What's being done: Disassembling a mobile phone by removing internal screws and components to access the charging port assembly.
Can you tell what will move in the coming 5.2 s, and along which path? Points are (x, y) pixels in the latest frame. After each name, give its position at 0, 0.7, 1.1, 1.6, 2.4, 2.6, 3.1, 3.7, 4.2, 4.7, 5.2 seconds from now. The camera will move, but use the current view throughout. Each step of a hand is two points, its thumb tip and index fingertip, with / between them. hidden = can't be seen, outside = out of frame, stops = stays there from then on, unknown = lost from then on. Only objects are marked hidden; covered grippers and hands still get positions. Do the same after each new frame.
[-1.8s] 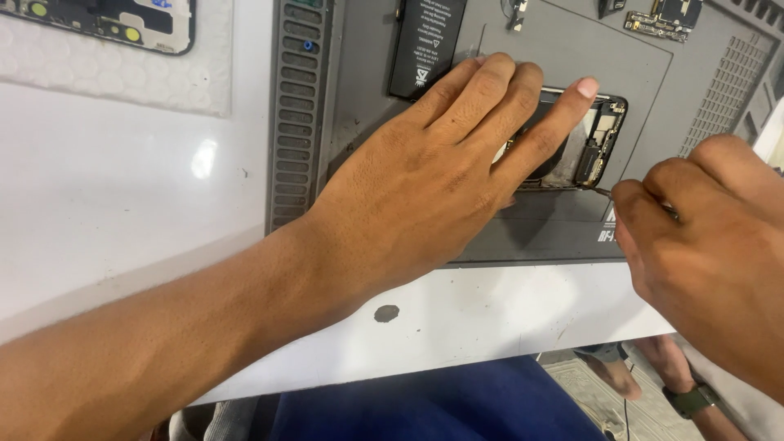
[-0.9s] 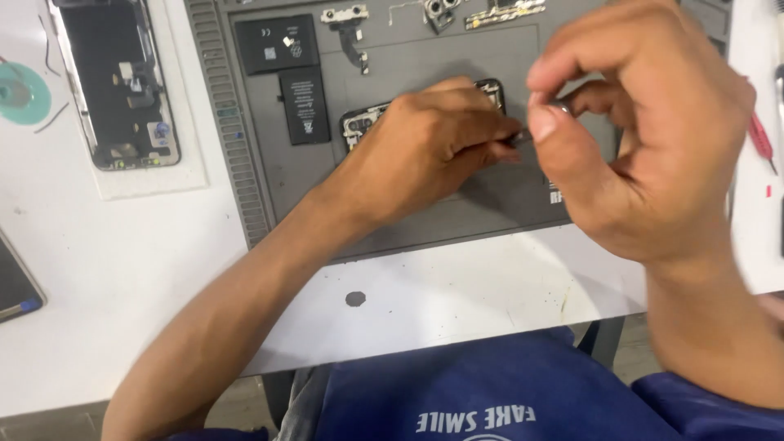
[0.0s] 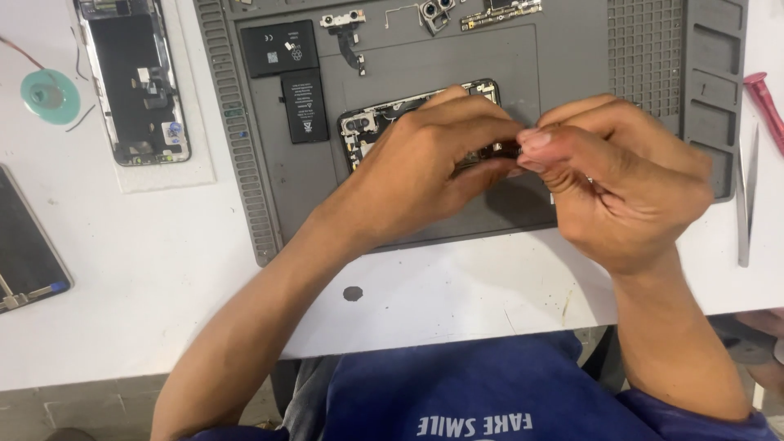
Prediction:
silver precision screwdriver: (512, 149) (504, 157) (512, 156) (503, 153) (517, 150) (497, 157) (513, 149) (490, 141) (494, 130) stops
metal tweezers: (745, 202) (745, 202) (745, 202) (745, 202) (745, 202) (745, 202) (746, 219) (747, 233) (768, 201) (541, 185) (546, 184)
left hand: (511, 168)/(518, 149) (500, 154)/(495, 157) (506, 157)/(506, 151) (501, 144)/(490, 148) (493, 143)/(486, 152) (500, 153)/(486, 149) (506, 168)/(511, 147) (514, 168)/(491, 149) (512, 162)/(494, 137) (514, 160)/(496, 138) (525, 156)/(456, 150)
right hand: (527, 141)/(530, 147) (507, 151)/(509, 166) (512, 164)/(518, 161) (506, 146)/(506, 156) (508, 158)/(503, 160) (509, 144)/(498, 168) (759, 107)/(763, 88) (749, 190)/(769, 182) (737, 213)/(763, 186) (545, 179)/(545, 173) (540, 177)/(542, 172)

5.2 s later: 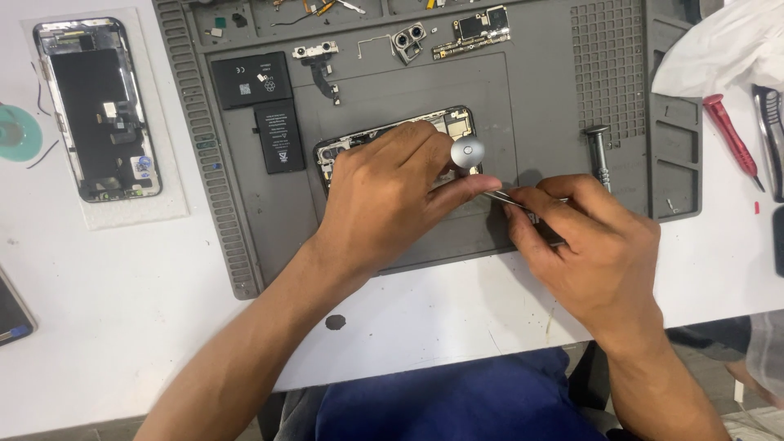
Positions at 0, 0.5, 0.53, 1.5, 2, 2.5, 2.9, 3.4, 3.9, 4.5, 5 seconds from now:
silver precision screwdriver: (467, 154) (470, 162) (470, 163) (432, 146) (589, 200) (596, 254) (697, 251) (612, 288) (465, 317) stops
dark gray precision screwdriver: (600, 164) (600, 164) (600, 164) (600, 164) (600, 164) (618, 217) (726, 203) (678, 166) stops
metal tweezers: (521, 206) (521, 210) (521, 211) (523, 204) (695, 200) (775, 229) outside (757, 221) (630, 185) (627, 174) (625, 174)
left hand: (498, 182)/(431, 178) (501, 182)/(436, 176) (502, 182)/(437, 176) (490, 176)/(441, 157) (537, 184)/(576, 173) (596, 186)/(579, 214) (699, 190)/(674, 212) (603, 232)/(627, 232) (458, 261)/(481, 267) (443, 261)/(474, 269) (453, 261)/(475, 266)
right hand: (515, 198)/(517, 194) (518, 195)/(520, 198) (518, 195)/(520, 197) (523, 194)/(525, 195) (679, 183)/(699, 176) (755, 209)/(776, 206) (779, 216)/outside (733, 200)/(758, 197) (620, 174)/(629, 165) (615, 163)/(626, 155) (611, 163)/(624, 153)

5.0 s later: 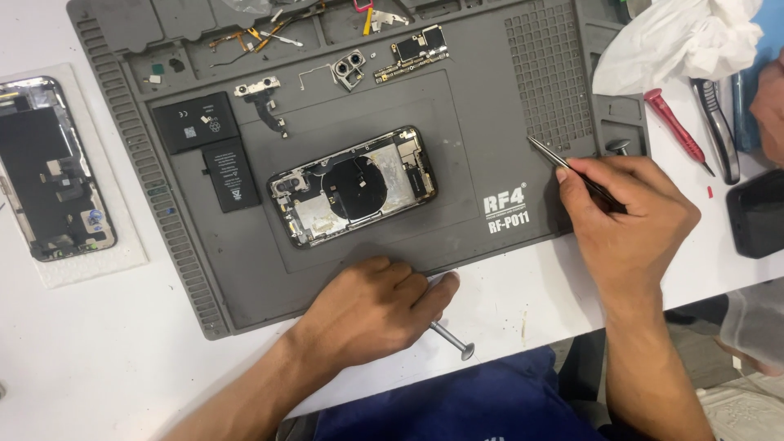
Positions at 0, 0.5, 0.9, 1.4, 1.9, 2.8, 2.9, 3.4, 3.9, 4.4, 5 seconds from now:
silver precision screwdriver: (439, 330) (438, 329) (511, 279) (525, 210) (521, 221) (541, 314) (555, 290) (586, 213) (620, 182) (509, 207) (483, 206)
metal tweezers: (578, 176) (580, 178) (578, 178) (582, 177) (607, 214) (564, 207) stops
left hand: (422, 277)/(443, 281) (429, 284)/(443, 281) (467, 244)/(518, 197) (481, 189)/(522, 146) (469, 199)/(523, 153) (490, 295)/(515, 274) (496, 296)/(502, 271) (470, 254)/(464, 232) (407, 201)/(383, 184) (417, 215)/(399, 136) (418, 212)/(397, 140)
right hand: (566, 165)/(576, 155) (568, 168)/(579, 156) (563, 168)/(576, 156) (570, 169)/(576, 158) (594, 205)/(611, 192) (525, 326)/(548, 281) (560, 291)/(570, 275) (644, 193)/(638, 187) (648, 177)/(679, 154) (504, 214)/(569, 189) (482, 209)/(529, 185)

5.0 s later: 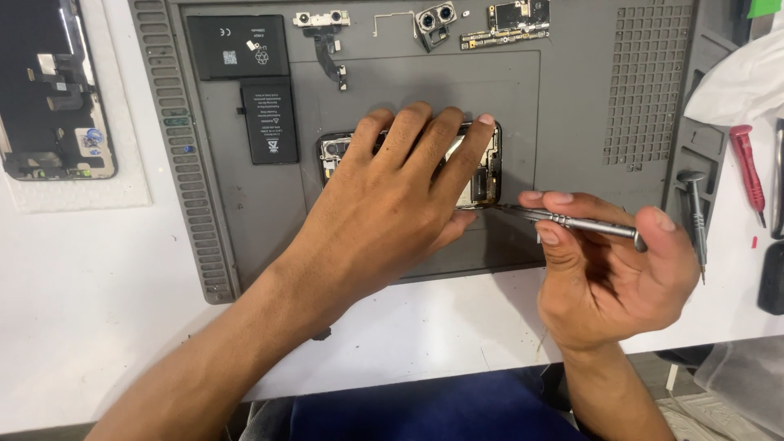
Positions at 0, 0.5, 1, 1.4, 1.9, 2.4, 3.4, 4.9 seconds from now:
silver precision screwdriver: (570, 222) (562, 229) (530, 230) (526, 231) (524, 231) (518, 252) (525, 243) hidden
left hand: (471, 207)/(481, 122) (475, 211)/(483, 121) (482, 210)/(481, 125) (513, 231)/(529, 214) (512, 234)/(522, 214) (522, 241)/(548, 241) (498, 249)/(528, 251) (488, 236)/(524, 231)
right hand: (556, 222)/(655, 215) (539, 225)/(624, 227) (504, 235)/(555, 238) (528, 241)/(552, 236) (533, 226)/(553, 250) (522, 243)/(531, 253) (550, 235)/(538, 251) (461, 204)/(430, 108)

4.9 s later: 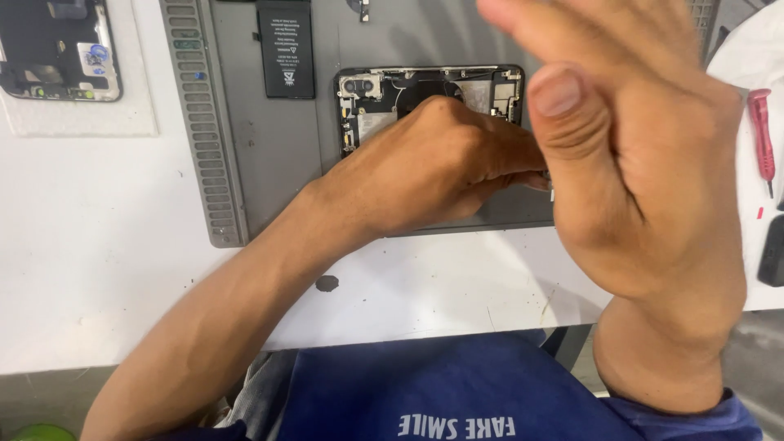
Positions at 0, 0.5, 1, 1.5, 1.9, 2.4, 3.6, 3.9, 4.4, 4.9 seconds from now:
left hand: (516, 180)/(555, 173) (505, 175)/(522, 205) (538, 175)/(522, 192) (490, 175)/(520, 199) (523, 173)/(509, 187) (482, 166)/(498, 195) (509, 166)/(533, 187) (520, 168)/(536, 188) (488, 173)/(557, 190) (520, 177)/(558, 178)
right hand: (533, 86)/(484, 14) (508, 86)/(468, 82) (508, 89)/(471, 110) (509, 96)/(471, 118) (517, 93)/(475, 113) (510, 91)/(475, 126) (521, 95)/(476, 117) (519, 92)/(469, 114) (524, 93)/(478, 118) (511, 110)/(470, 128)

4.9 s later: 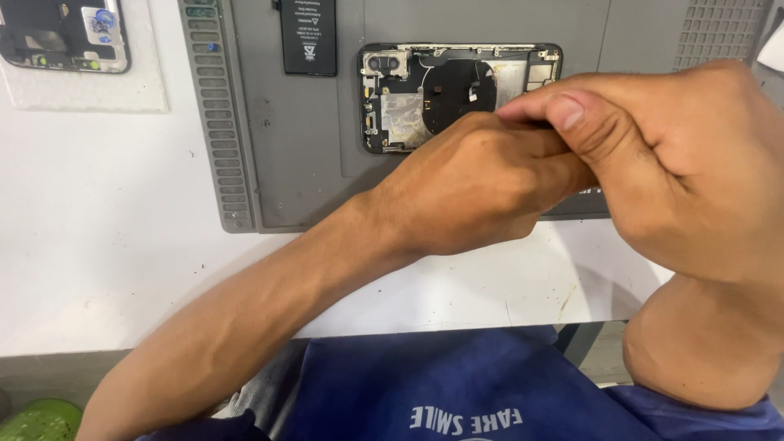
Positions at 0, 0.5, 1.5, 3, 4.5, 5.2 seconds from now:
left hand: (554, 166)/(596, 168) (522, 161)/(581, 191) (541, 172)/(573, 201) (516, 169)/(506, 186) (561, 163)/(566, 187) (544, 162)/(526, 186)
right hand: (561, 90)/(506, 111) (577, 80)/(524, 109) (588, 86)/(526, 112) (550, 48)/(640, 188) (543, 80)/(635, 186) (527, 97)/(478, 108)

